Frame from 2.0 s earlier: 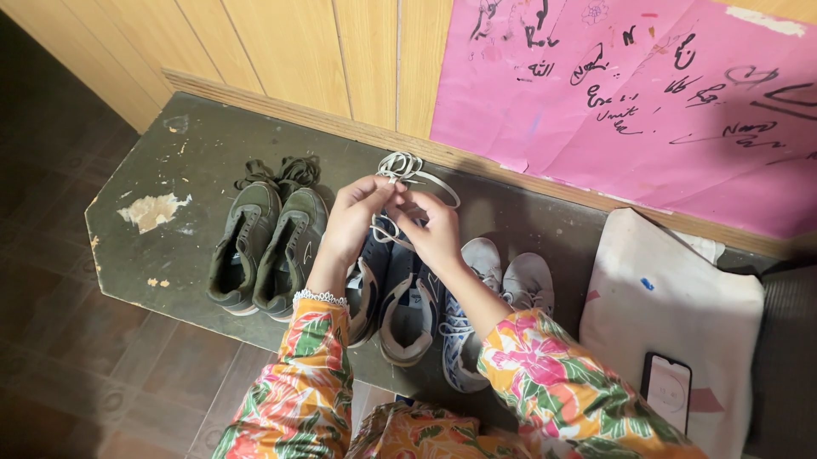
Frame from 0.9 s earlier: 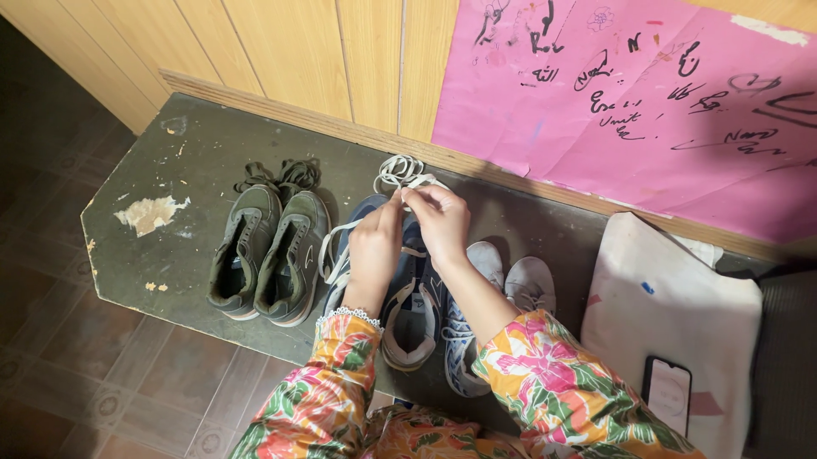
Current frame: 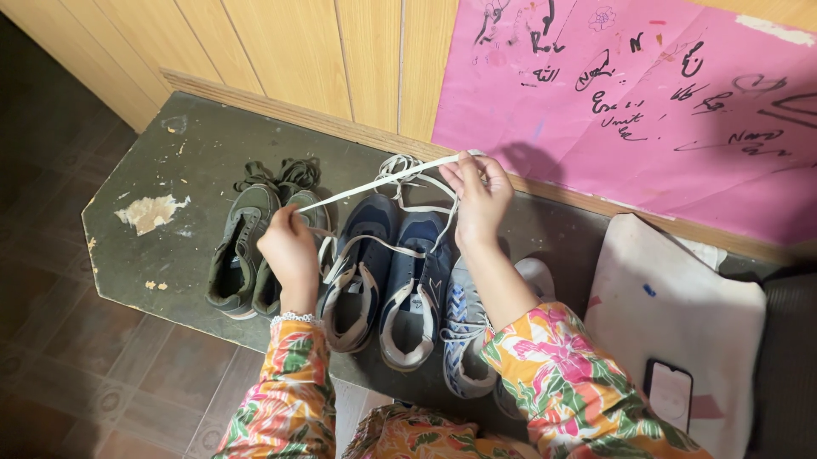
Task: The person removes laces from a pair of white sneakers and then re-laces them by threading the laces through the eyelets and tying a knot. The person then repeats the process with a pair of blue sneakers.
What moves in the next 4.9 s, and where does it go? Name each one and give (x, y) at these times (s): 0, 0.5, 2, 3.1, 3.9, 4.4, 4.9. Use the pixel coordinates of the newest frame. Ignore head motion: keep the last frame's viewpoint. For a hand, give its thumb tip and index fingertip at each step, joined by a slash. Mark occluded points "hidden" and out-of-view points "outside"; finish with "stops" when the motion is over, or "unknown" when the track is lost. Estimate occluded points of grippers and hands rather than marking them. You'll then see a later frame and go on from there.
white flat shoelace: (383, 182) (367, 197) (357, 212) (364, 221) (368, 224) stops
left hand: (294, 216)/(294, 208) (344, 184)/(360, 186) (238, 168)/(252, 162) (410, 251)/(403, 242) (401, 242)/(396, 239) (402, 242)/(394, 241) (405, 247)/(398, 245)
right hand: (465, 156)/(461, 162) (391, 214)/(426, 158) (426, 238)/(426, 231) (410, 236)/(407, 230) (422, 259)/(422, 254) stops

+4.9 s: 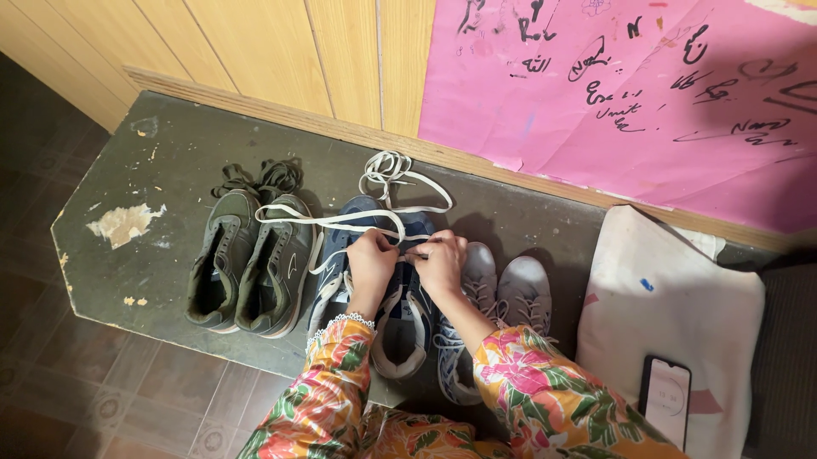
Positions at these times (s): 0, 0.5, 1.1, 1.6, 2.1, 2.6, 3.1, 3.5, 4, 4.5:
white flat shoelace: (357, 224) (357, 226) (362, 227) (361, 228) (383, 241) (375, 242) (380, 244) (412, 255) (426, 236) (399, 245)
left hand: (393, 248)/(386, 247) (394, 249)/(385, 246) (413, 257)/(400, 241) (412, 257)/(398, 237) (415, 262)/(404, 243) (409, 254)/(403, 252) (412, 261)/(411, 255) (412, 272)/(405, 243) (411, 266)/(396, 259) (415, 268)/(410, 266)
right hand: (408, 256)/(410, 250) (408, 261)/(411, 254) (424, 261)/(429, 257) (446, 252)/(453, 248) (462, 243)/(472, 242) (433, 266)/(435, 236) (412, 258)/(413, 250) (424, 240)/(428, 239) (460, 193)/(463, 196) (424, 243)/(421, 244)

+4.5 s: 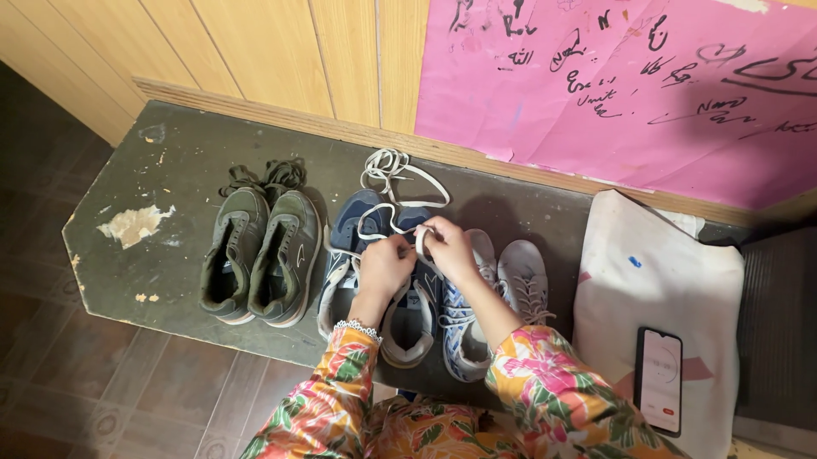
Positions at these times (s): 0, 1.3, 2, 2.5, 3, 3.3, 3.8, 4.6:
white flat shoelace: (398, 231) (426, 205) (413, 226) (418, 218) (390, 207) (396, 229) (394, 230) (400, 228)
left hand: (413, 251)/(408, 250) (420, 166)/(419, 159) (422, 193)/(424, 183) (409, 186)/(409, 182) (357, 159)/(366, 154) (392, 221)/(391, 219) (409, 254)/(406, 253) (404, 253)/(400, 253)
right hand: (422, 229)/(419, 229) (430, 169)/(410, 169) (426, 198)/(420, 185) (411, 218)/(397, 190) (405, 254)/(409, 251) (426, 245)/(412, 237) (419, 245)/(405, 233) (405, 228)/(413, 200)

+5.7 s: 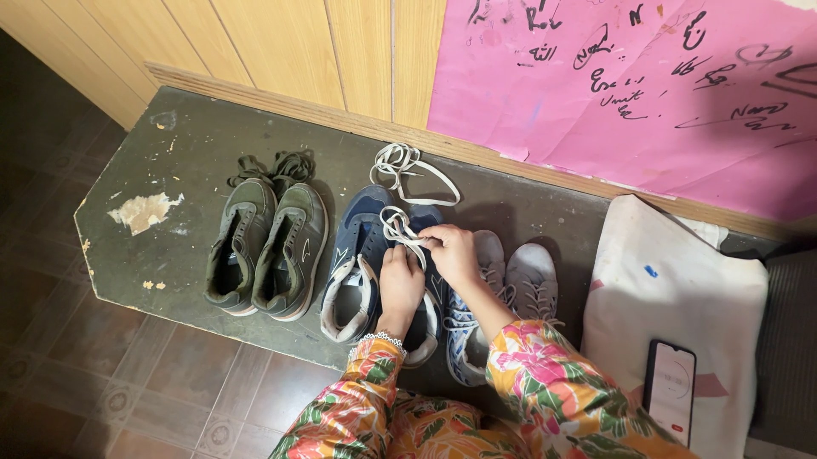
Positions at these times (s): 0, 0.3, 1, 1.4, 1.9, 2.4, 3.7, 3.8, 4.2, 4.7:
left hand: (413, 255)/(408, 255) (412, 255)/(408, 254) (410, 254)/(407, 255) (406, 256)/(397, 246) (401, 260)/(392, 256) (402, 247)/(400, 235) (415, 258)/(404, 244) (413, 256)/(406, 247) (405, 253)/(406, 245) (399, 253)/(405, 240)
right hand: (428, 241)/(422, 232) (435, 236)/(423, 228) (426, 238)/(419, 232) (435, 242)/(428, 235) (421, 241)/(411, 234) (416, 240)/(412, 233) (421, 257)/(420, 250) (418, 257)/(419, 249) (413, 254)/(415, 246) (410, 254)/(415, 251)

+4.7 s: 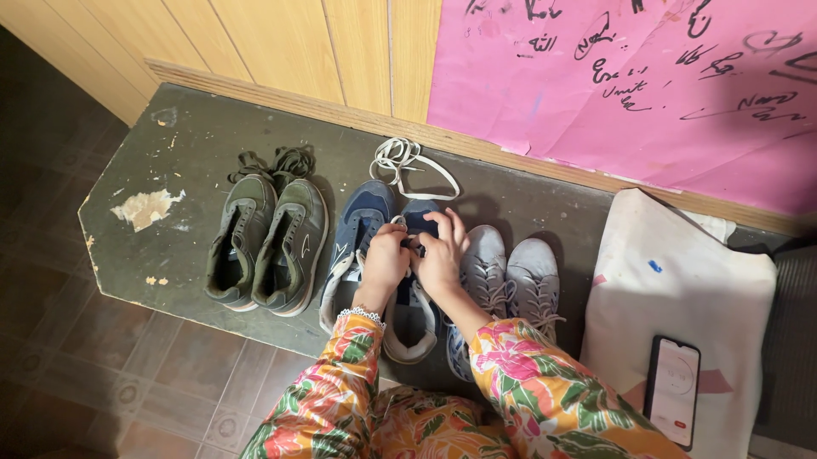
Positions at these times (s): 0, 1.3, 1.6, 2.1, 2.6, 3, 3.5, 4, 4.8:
white flat shoelace: (403, 235) (406, 240) (406, 239) (405, 241) (429, 236) (460, 223) (434, 217) (421, 223) (396, 228)
left hand: (400, 249)/(407, 235) (416, 261)/(404, 255) (407, 256)/(401, 256) (404, 245)/(398, 250) (405, 249)/(397, 238) (455, 264)/(443, 219) (418, 213)/(421, 215) (406, 203)/(402, 211) (423, 238)/(428, 226)
right hand: (411, 250)/(417, 247) (431, 252)/(428, 244) (427, 255)/(428, 242) (420, 260)/(423, 252) (462, 200)/(459, 211) (483, 181)/(469, 183) (451, 181)/(440, 185) (447, 221)/(467, 191) (431, 238)/(437, 231)

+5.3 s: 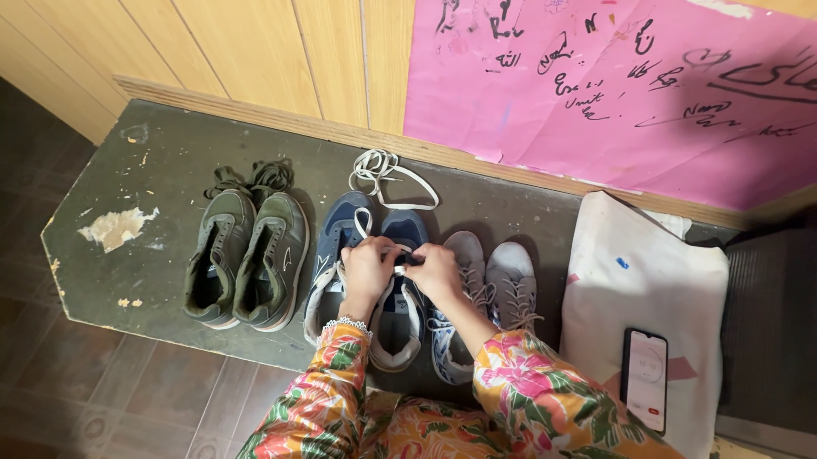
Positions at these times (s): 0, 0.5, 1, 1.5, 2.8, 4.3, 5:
white flat shoelace: (380, 242) (381, 244) (382, 244) (382, 243) (399, 247) (370, 238) (372, 233)
left hand: (397, 249)/(394, 248) (399, 259)/(401, 254) (398, 264)/(402, 263) (400, 262)/(402, 260) (393, 249)/(394, 239) (389, 247)/(385, 247) (392, 245)/(385, 230)
right hand: (405, 268)/(418, 256) (418, 262)/(414, 255) (419, 261)/(415, 256) (419, 260)/(415, 256) (438, 223)/(436, 221) (398, 235)/(394, 206) (405, 249)/(406, 244)

